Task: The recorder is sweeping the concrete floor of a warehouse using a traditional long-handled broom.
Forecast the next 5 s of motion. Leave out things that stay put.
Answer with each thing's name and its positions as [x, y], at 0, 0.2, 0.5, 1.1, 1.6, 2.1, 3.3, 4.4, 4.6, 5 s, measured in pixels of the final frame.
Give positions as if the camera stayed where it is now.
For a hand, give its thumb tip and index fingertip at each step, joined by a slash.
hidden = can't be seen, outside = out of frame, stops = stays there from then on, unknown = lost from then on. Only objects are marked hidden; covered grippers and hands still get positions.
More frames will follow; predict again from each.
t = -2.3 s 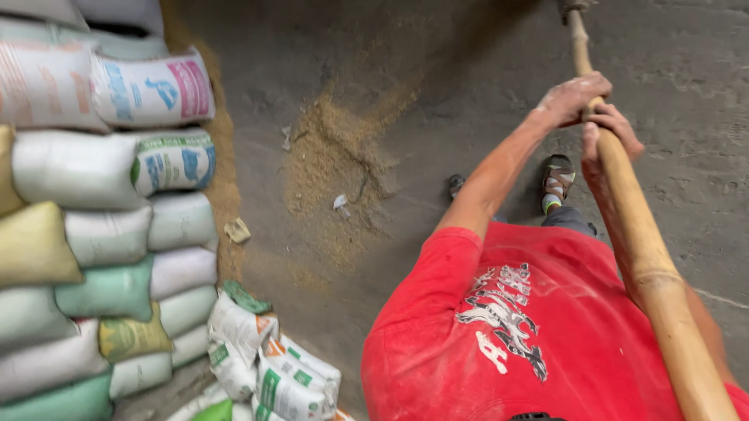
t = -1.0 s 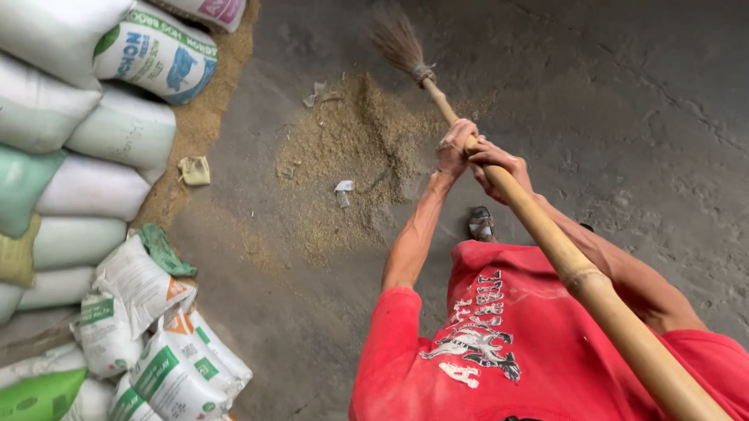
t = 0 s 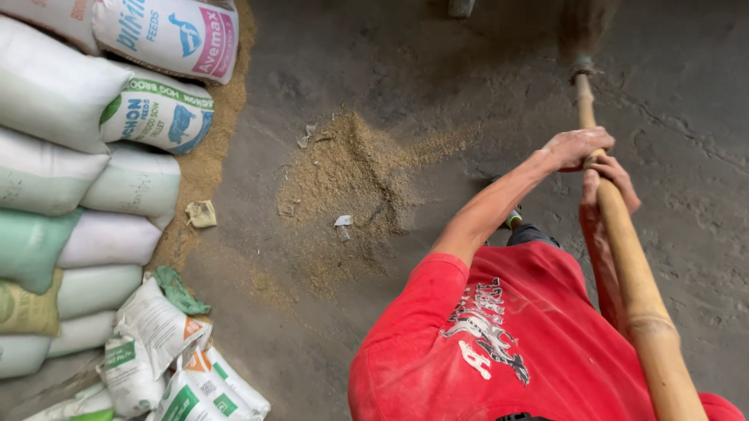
long bamboo-handled broom: [612, 208] [548, 201] [482, 194] [476, 161] [537, 110] [516, 98] [500, 49] outside outside outside
left hand: [593, 160]/[601, 152] [525, 153]/[526, 149] [450, 157]/[447, 155] [428, 139]/[422, 140] [502, 80]/[497, 77] [485, 72]/[483, 70] [472, 15]/[470, 6] outside [385, 14]/[382, 17] outside
right hand: [589, 174]/[593, 168] [520, 163]/[519, 158] [452, 175]/[444, 169] [433, 158]/[427, 153] [492, 97]/[491, 92] [463, 80]/[462, 76] [452, 13]/[446, 2] outside outside outside

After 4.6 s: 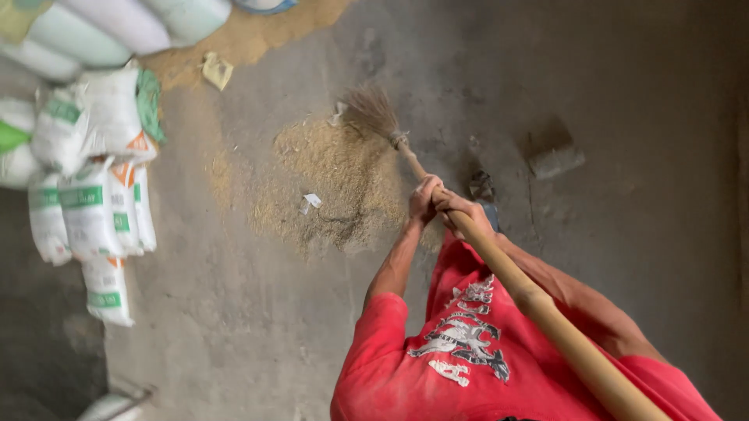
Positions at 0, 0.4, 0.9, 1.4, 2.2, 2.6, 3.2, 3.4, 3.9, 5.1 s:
long bamboo-handled broom: [480, 242] [512, 153] [617, 57] [604, 27] [461, 10] [464, 56] outside outside outside outside
left hand: [445, 187]/[442, 185] [465, 123]/[461, 121] [659, 70]/[661, 64] [653, 15]/[649, 12] [454, 9]/[445, 19] [445, 95]/[443, 104] [464, 59]/[464, 69] [453, 54]/[455, 64] outside outside
right hand: [446, 217]/[441, 209] [462, 144]/[460, 141] [678, 67]/[666, 69] [688, 3]/[668, 9] outside outside outside outside outside outside

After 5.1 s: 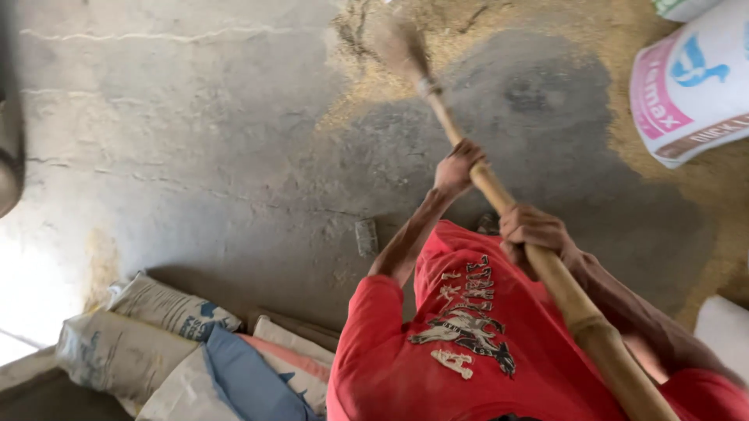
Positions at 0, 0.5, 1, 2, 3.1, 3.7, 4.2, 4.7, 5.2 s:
long bamboo-handled broom: [500, 199] [407, 224] [474, 190] [515, 169] [397, 192] [491, 175] [561, 187] [575, 189] [458, 194]
left hand: [487, 168]/[483, 159] [399, 207]/[392, 203] [468, 168]/[466, 159] [514, 139]/[519, 127] [394, 171]/[389, 168] [494, 153]/[496, 140] [566, 168]/[575, 163] [586, 156]/[594, 152] [448, 152]/[446, 144]
right hand: [504, 237]/[514, 243] [422, 254]/[424, 249] [469, 222]/[464, 223] [495, 205]/[501, 215] [381, 223]/[381, 221] [467, 190]/[472, 190] [535, 206]/[542, 214] [546, 227]/[554, 232] [450, 232]/[456, 235]

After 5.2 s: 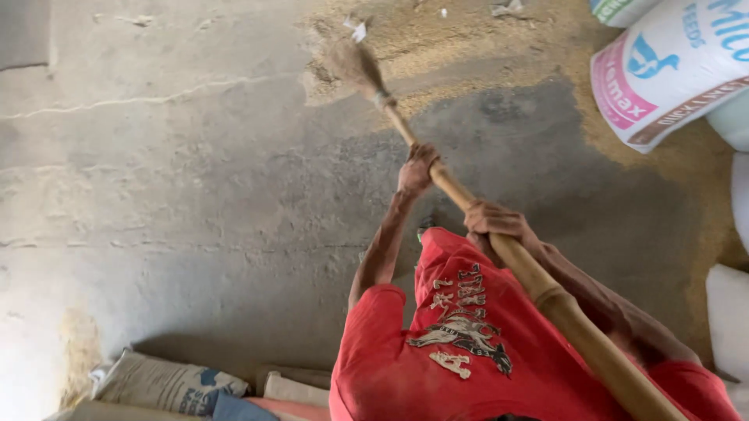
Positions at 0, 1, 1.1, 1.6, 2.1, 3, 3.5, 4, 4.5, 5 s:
long bamboo-handled broom: [463, 199] [404, 176] [418, 163] [534, 165] [570, 185] [393, 172] [403, 137] [477, 111] [545, 115] [581, 126]
left hand: [441, 165]/[439, 157] [400, 153]/[387, 143] [416, 143]/[405, 127] [537, 153]/[546, 127] [580, 165]/[583, 154] [372, 144]/[361, 141] [383, 129]/[375, 120] [460, 108]/[457, 91] [537, 110]/[545, 96] [579, 110]/[579, 106]
right hand: [471, 231]/[478, 233] [394, 201]/[396, 193] [404, 188]/[409, 179] [515, 185]/[521, 184] [543, 214]/[554, 208] [408, 211]/[411, 201] [408, 140]/[412, 133] [481, 109]/[486, 108] [540, 110]/[544, 109] [568, 149]/[574, 146]

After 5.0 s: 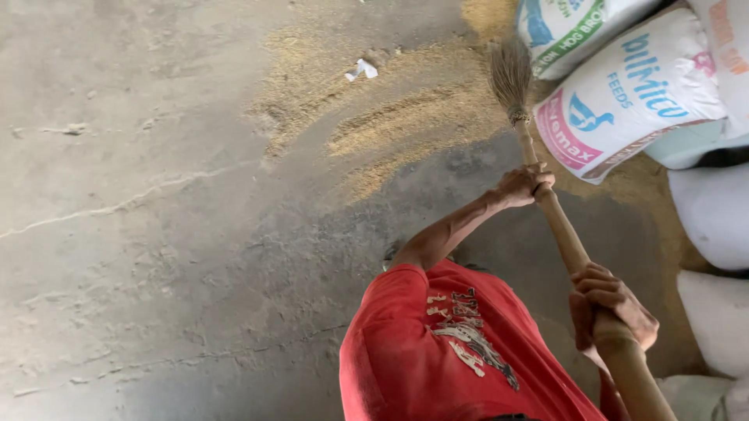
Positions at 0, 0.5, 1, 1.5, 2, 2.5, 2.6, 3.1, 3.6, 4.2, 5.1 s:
long bamboo-handled broom: [562, 229] [436, 224] [332, 271] [333, 269] [382, 213] [461, 174] [479, 170] [563, 155] [457, 149] [309, 190] [351, 164]
left hand: [545, 189]/[544, 186] [414, 179]/[410, 171] [310, 238]/[298, 235] [325, 238]/[317, 235] [369, 186]/[361, 179] [443, 151]/[442, 142] [461, 151]/[461, 137] [544, 134]/[549, 132] [429, 122]/[424, 119] [290, 181]/[283, 171] [342, 154]/[340, 145]
right hand: [576, 295]/[583, 297] [457, 289]/[460, 291] [345, 320]/[351, 321] [326, 309]/[330, 307] [374, 242]/[379, 241] [463, 190]/[469, 191] [482, 186]/[487, 186] [582, 184]/[588, 187] [485, 174]/[492, 177] [310, 194]/[314, 195] [329, 169]/[330, 169]

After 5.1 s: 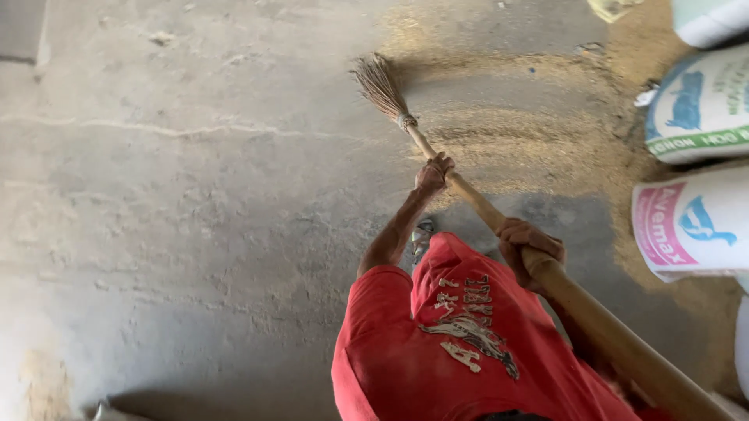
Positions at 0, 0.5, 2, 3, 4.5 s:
long bamboo-handled broom: [485, 210] [566, 230] [411, 202] [522, 166] [490, 184]
left hand: [452, 177]/[455, 168] [542, 192]/[547, 182] [403, 168]/[387, 154] [512, 144]/[514, 128] [462, 138]/[459, 131]
right hand: [504, 241]/[509, 244] [588, 265]/[593, 270] [425, 238]/[428, 236] [538, 195]/[544, 192] [529, 242]/[536, 246]

